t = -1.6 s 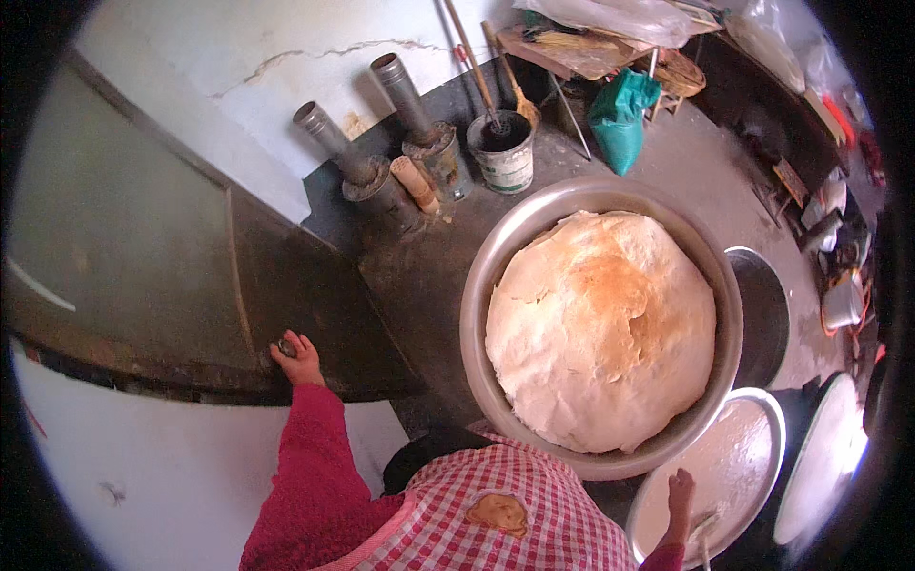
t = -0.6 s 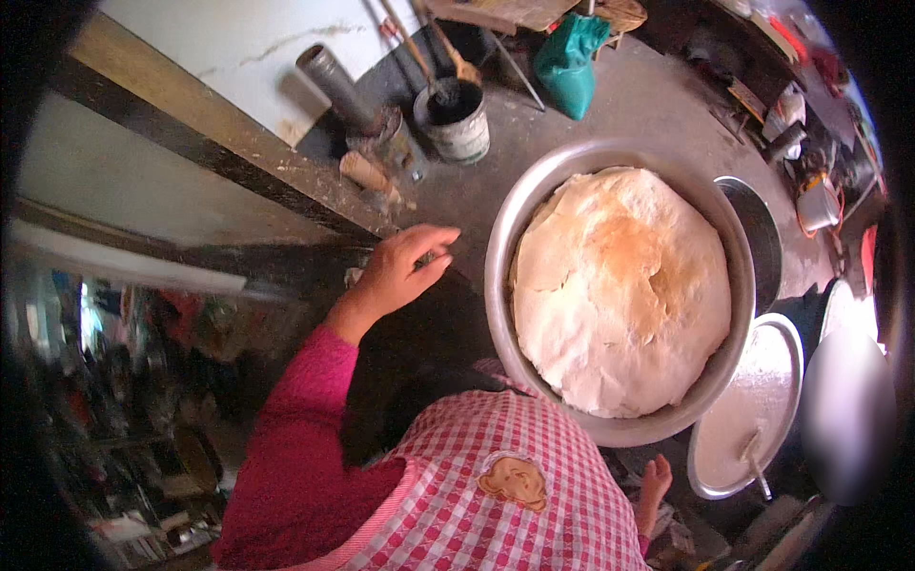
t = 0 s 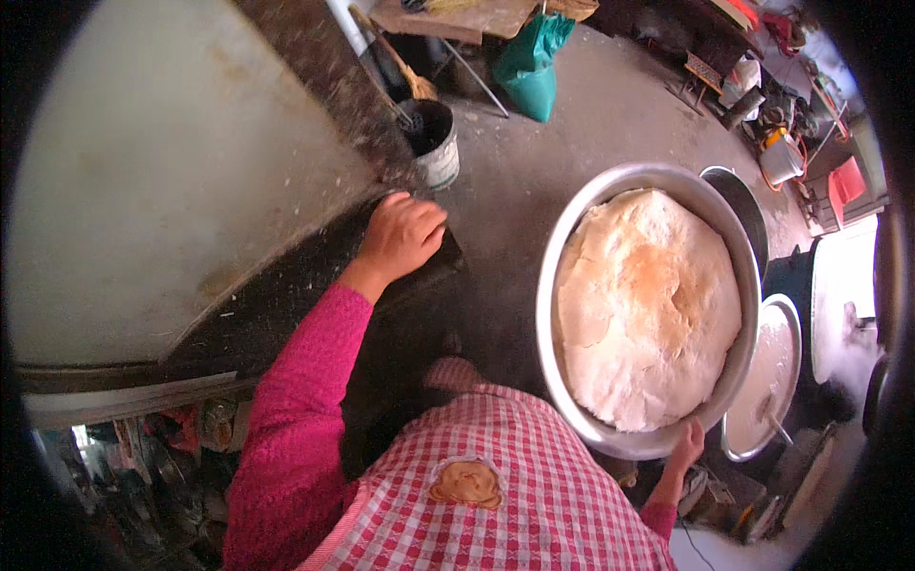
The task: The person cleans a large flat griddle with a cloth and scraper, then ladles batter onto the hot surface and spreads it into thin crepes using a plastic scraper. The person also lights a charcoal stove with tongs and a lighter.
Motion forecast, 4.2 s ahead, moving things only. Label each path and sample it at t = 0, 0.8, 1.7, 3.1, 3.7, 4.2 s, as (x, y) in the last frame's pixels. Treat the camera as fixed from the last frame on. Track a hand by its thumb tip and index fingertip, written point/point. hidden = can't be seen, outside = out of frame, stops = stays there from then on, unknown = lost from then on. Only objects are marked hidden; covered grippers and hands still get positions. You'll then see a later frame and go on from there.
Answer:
dark wooden door with frosted pane: (250, 228) (207, 207) (261, 308) (315, 355) (318, 423) (318, 423)
red-handled metal tongs: (383, 89) (383, 89) (367, 84) (391, 71) (359, 38) (372, 43)
metal chimney pipe: (289, 133) (289, 133) (289, 133) (289, 133) (279, 109) (310, 93)
left hand: (439, 228)/(440, 215) (395, 150)/(394, 132) (452, 205)/(439, 210) (503, 266)/(502, 273) (518, 338)/(505, 351) (518, 316)/(505, 325)
right hand: (686, 423)/(693, 415) (524, 134)/(522, 125) (347, 66)/(346, 69) (435, 38)/(414, 26) (399, 22)/(390, 14) (400, 21)/(393, 14)

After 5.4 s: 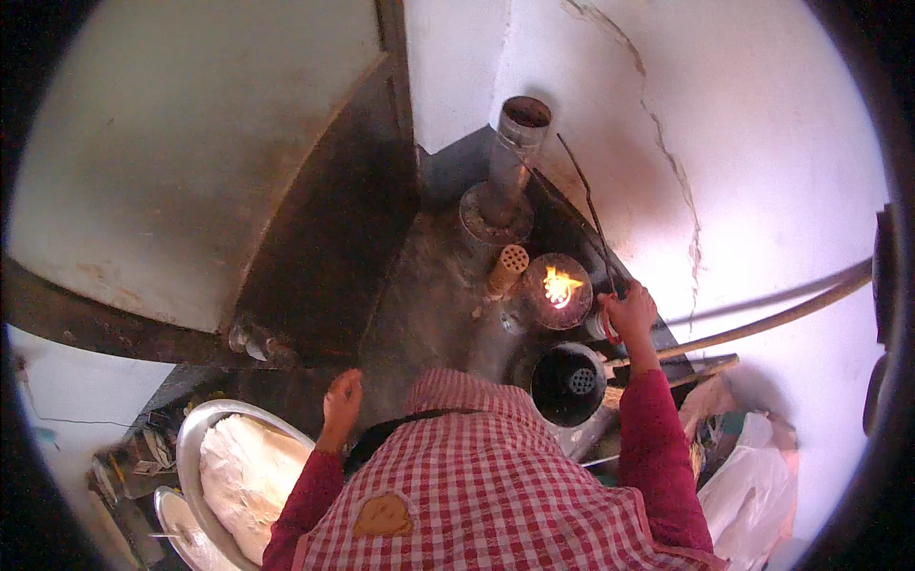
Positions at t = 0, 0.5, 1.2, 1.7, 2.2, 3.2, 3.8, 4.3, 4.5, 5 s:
red-handled metal tongs: (596, 250) (588, 174) (542, 171) (556, 195) (528, 341) (613, 267) (596, 276) (599, 264) (590, 265) (450, 454)
metal chimney pipe: (513, 157) (510, 122) (488, 145) (485, 160) (485, 160) (485, 160) (485, 160) (485, 160) (485, 160) hidden
burning honeycomb coal briquette: (558, 288) (558, 288) (558, 288) (558, 288) (558, 288) (558, 288) (558, 288) (554, 289) (558, 301) (445, 439)
left hand: (357, 384)/(358, 374) (356, 401)/(353, 392) (371, 401)/(367, 397) (402, 323)/(401, 311) (511, 335)/(521, 321) (396, 429)/(389, 421) (408, 449)/(398, 440) (433, 499)/(424, 490) (451, 505)/(445, 498) (485, 559)/(478, 556)
right hand: (608, 297)/(631, 284) (604, 226)/(625, 209) (554, 194)/(566, 190) (572, 230)/(581, 228) (524, 338)/(514, 333) (621, 263)/(639, 236) (603, 268)/(615, 254) (609, 246)/(614, 240) (600, 248)/(601, 240) (444, 438)/(443, 434)

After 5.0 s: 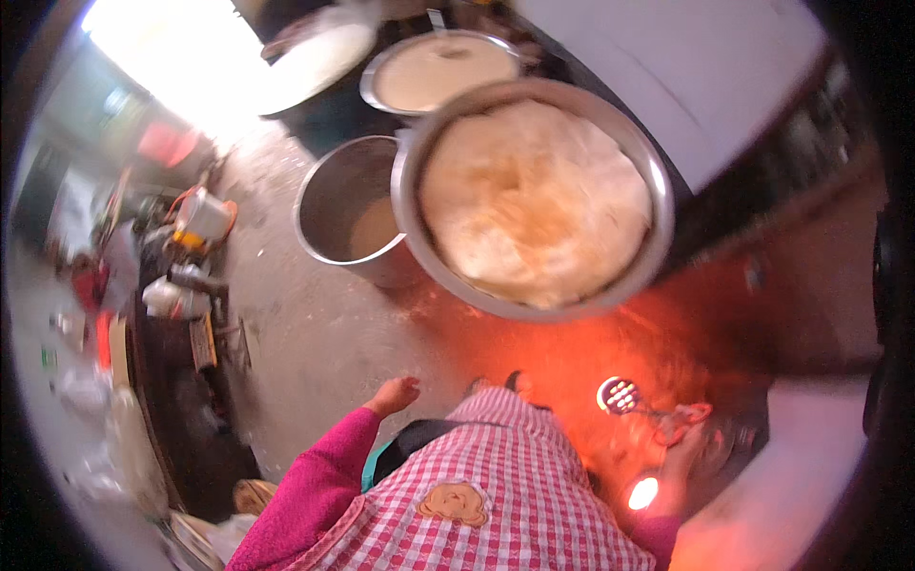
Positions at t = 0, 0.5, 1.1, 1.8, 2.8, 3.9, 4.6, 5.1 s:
red-handled metal tongs: (662, 414) (416, 319) (221, 268) (195, 158) (217, 35) (272, 3) (229, 72) (177, 144)
burning honeycomb coal briquette: (618, 395) (439, 328) (276, 299) (243, 187) (238, 63) (274, 36) stops
left hand: (418, 392)/(419, 384) (367, 447)/(365, 441) (258, 406)/(261, 406) (222, 354)/(224, 355) (190, 198)/(189, 202) (214, 119)/(216, 121) (221, 106)/(224, 109) (222, 57)/(223, 60)
right hand: (690, 413)/(688, 412) (412, 334)/(412, 310) (218, 265)/(219, 252) (195, 154)/(195, 146) (214, 18)/(220, 16) outside (221, 44)/(230, 40) (172, 135)/(177, 141)

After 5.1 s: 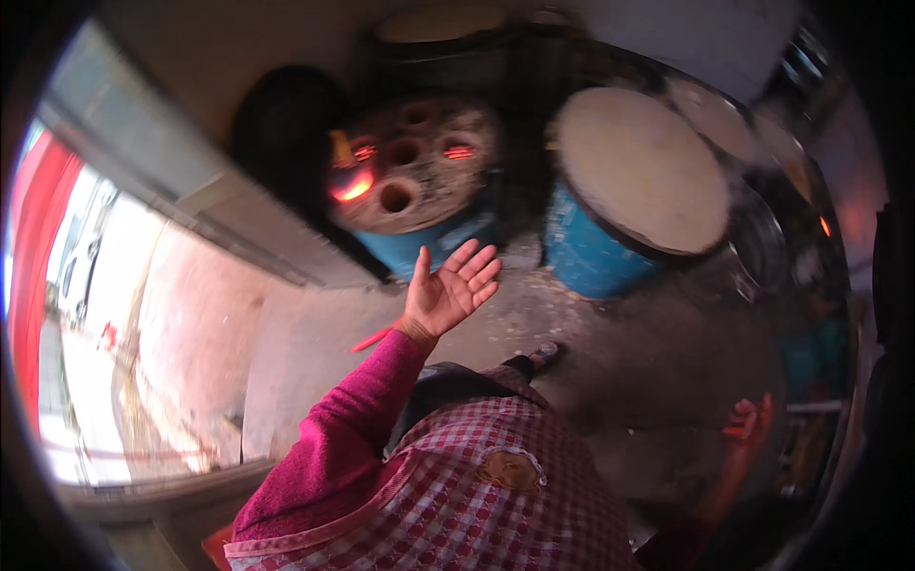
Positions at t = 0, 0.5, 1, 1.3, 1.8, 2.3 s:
red-handled metal tongs: (722, 428) (771, 470) (820, 423) (851, 372) (863, 313) (864, 245)
left hand: (426, 246)/(476, 243) (696, 382)/(687, 391) (778, 343)/(768, 350) (810, 305)/(804, 313) (812, 259)/(807, 266) (825, 176)/(820, 179)
right hand: (753, 410)/(759, 394) (791, 499)/(790, 503) (832, 429)/(833, 434) (865, 381)/(865, 388) (869, 318)/(873, 319) (873, 244)/(873, 247)

